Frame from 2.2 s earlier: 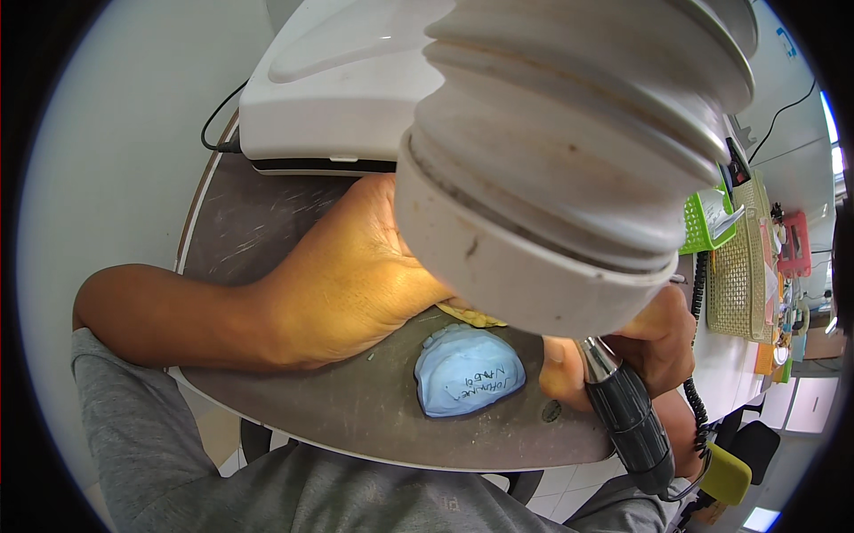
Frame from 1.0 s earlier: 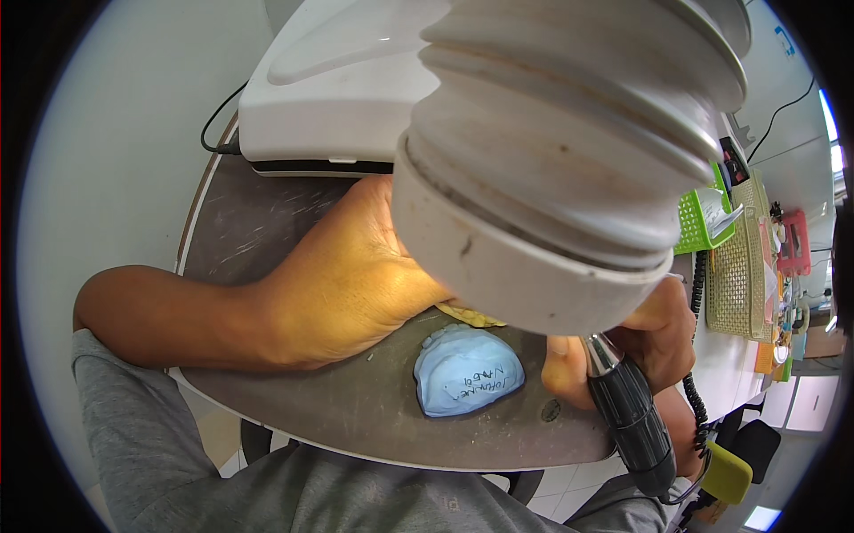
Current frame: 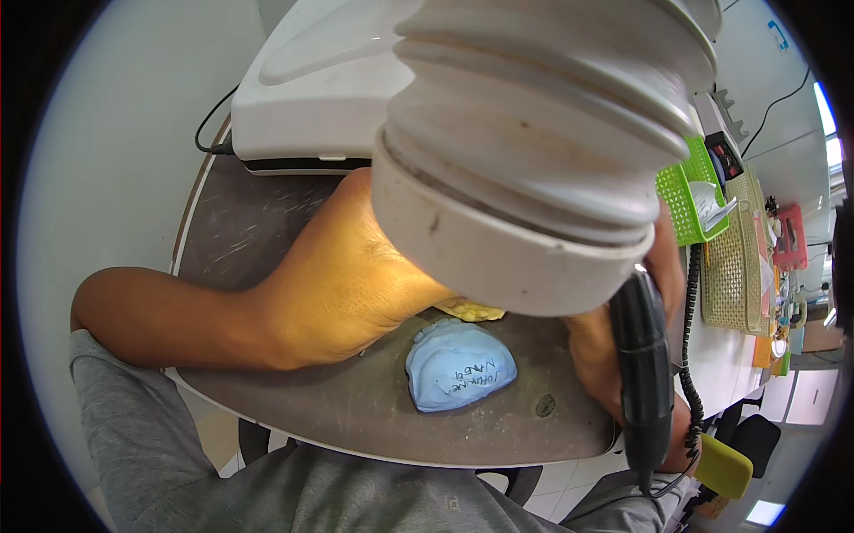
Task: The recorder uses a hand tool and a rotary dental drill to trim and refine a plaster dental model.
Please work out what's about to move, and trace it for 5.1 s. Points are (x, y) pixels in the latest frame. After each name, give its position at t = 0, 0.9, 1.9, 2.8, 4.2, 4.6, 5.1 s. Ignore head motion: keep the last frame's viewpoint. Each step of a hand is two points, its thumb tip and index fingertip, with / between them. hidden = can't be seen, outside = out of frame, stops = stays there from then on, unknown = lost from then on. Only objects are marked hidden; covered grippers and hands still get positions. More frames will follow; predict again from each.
black rotary dental drill: (642, 357) (630, 369) (630, 370) (577, 382) (593, 396) (642, 368) (629, 375)
yellow plaster dental model: (471, 310) (471, 310) hidden (453, 300) (494, 283) (487, 299) (484, 313)
left hand: (498, 278)/(499, 230) (500, 276)/(511, 228) (524, 270)/(538, 244) (428, 256)/(443, 241) (477, 275)/(495, 222) (480, 256)/(521, 266) (486, 261)/(522, 278)
right hand: (540, 277)/(584, 200) (531, 272)/(566, 247) (525, 294)/(584, 213) (503, 311)/(514, 294) (493, 339)/(553, 304) (544, 299)/(602, 257) (534, 302)/(595, 269)

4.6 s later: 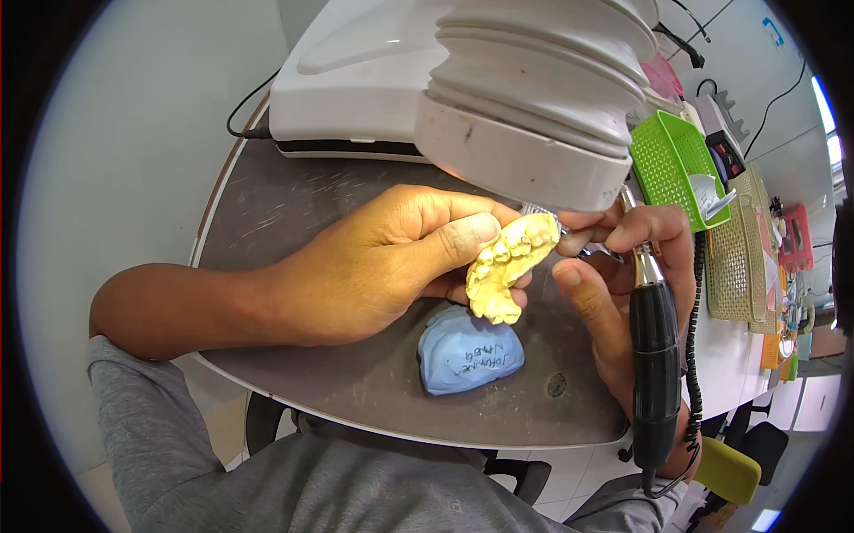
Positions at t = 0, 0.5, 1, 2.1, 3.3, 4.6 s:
black rotary dental drill: (654, 333) (642, 340) (641, 341) (646, 339) (607, 346) (591, 364)
yellow plaster dental model: (507, 264) (505, 277) (504, 273) (526, 245) (499, 268) (492, 285)
left hand: (501, 222)/(537, 243) (507, 226)/(538, 254) (504, 212)/(537, 249) (496, 268)/(513, 181) (449, 306)/(466, 260) (448, 306)/(467, 258)
right hand: (559, 270)/(611, 229) (550, 272)/(605, 239) (545, 289)/(607, 245) (560, 269)/(606, 229) (524, 296)/(559, 259) (519, 303)/(565, 272)

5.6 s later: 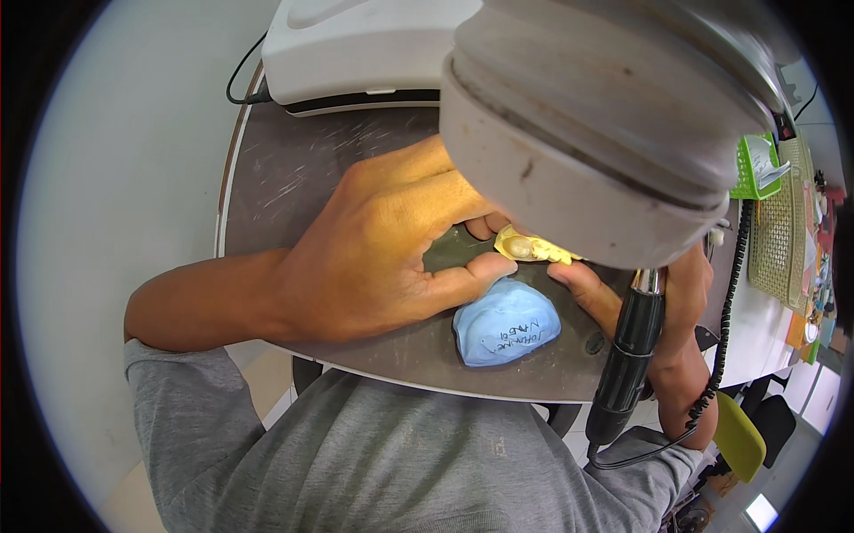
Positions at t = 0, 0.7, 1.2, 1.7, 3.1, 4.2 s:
black rotary dental drill: (632, 344) (637, 334) (645, 332) (644, 334) (682, 337) (679, 341)
yellow plaster dental model: (532, 248) (544, 247) (550, 249) (556, 243) hidden hidden
left hand: (495, 269)/(511, 223) (500, 261)/(515, 229) (497, 262)/(516, 228) (500, 261)/(511, 228) (548, 216)/(546, 187) (561, 264)/(558, 222)
right hand: (562, 266)/(616, 239) (558, 273)/(620, 237) (559, 281)/(626, 233) (561, 276)/(622, 239) (610, 243)/(672, 239) (597, 250)/(663, 234)

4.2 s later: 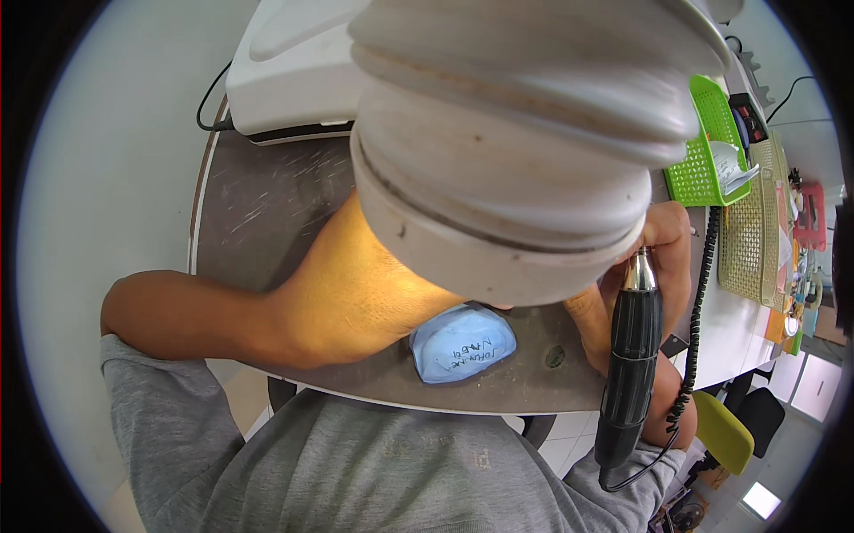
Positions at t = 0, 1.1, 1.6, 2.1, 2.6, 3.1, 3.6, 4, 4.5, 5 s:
black rotary dental drill: (632, 346) (641, 388) (633, 393) (648, 373) (639, 393) (630, 394) (640, 394) (629, 395) (642, 393) (621, 395)
left hand: (509, 275)/(509, 234) (500, 283)/(501, 260) (499, 287)/(498, 260) (497, 280)/(493, 222) (520, 293)/(524, 254) (511, 307)/(520, 257) (506, 281)/(507, 242) (512, 299)/(515, 273) (520, 275)/(527, 255) (523, 262)/(531, 248)
right hand: (546, 261)/(611, 242) (551, 326)/(612, 293) (549, 341)/(604, 299) (568, 316)/(627, 271) (555, 326)/(622, 288) (549, 343)/(605, 294) (557, 347)/(614, 301) (547, 347)/(603, 296) (560, 323)/(620, 287) (551, 326)/(601, 287)

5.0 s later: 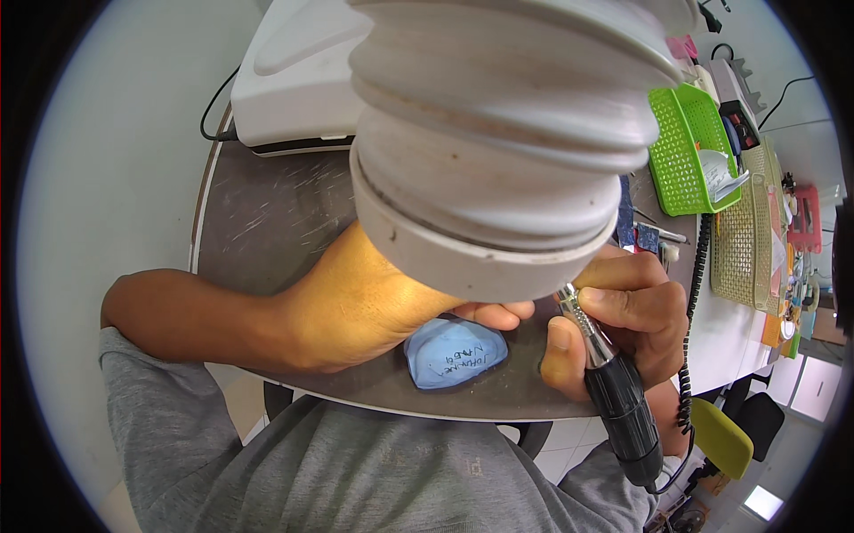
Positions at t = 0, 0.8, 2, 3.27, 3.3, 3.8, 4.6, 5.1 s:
black rotary dental drill: (614, 392) (621, 394) (614, 393) (615, 395) (616, 393) (615, 391) (632, 387) (618, 394)
left hand: (518, 268)/(527, 256) (517, 303)/(526, 269) (516, 301)/(526, 274) (511, 288)/(521, 276) (512, 287)/(522, 275) (512, 276)/(523, 269) (508, 286)/(517, 274) (515, 306)/(518, 277)
right hand: (546, 328)/(592, 290) (548, 335)/(599, 294) (538, 323)/(584, 296) (542, 328)/(589, 300) (542, 328)/(589, 300) (539, 327)/(585, 299) (555, 325)/(611, 291) (539, 340)/(596, 303)

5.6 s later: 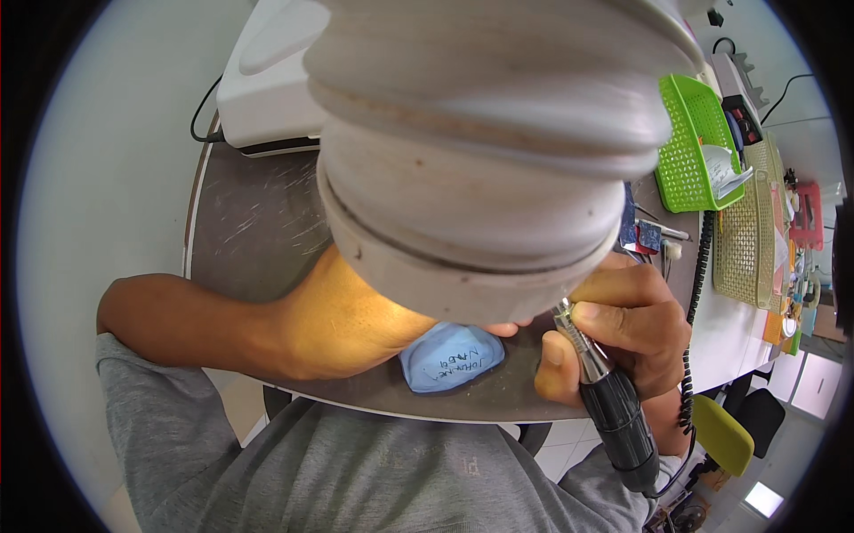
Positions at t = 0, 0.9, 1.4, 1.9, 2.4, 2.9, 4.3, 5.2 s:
black rotary dental drill: (611, 405) (613, 401) (614, 403) (615, 402) (615, 399) (625, 392) (616, 404) (625, 393)
left hand: (500, 273)/(506, 260) (503, 285)/(516, 287) (506, 272)/(513, 256) (505, 268)/(513, 253) (503, 270)/(511, 252) (505, 275)/(511, 255) stops

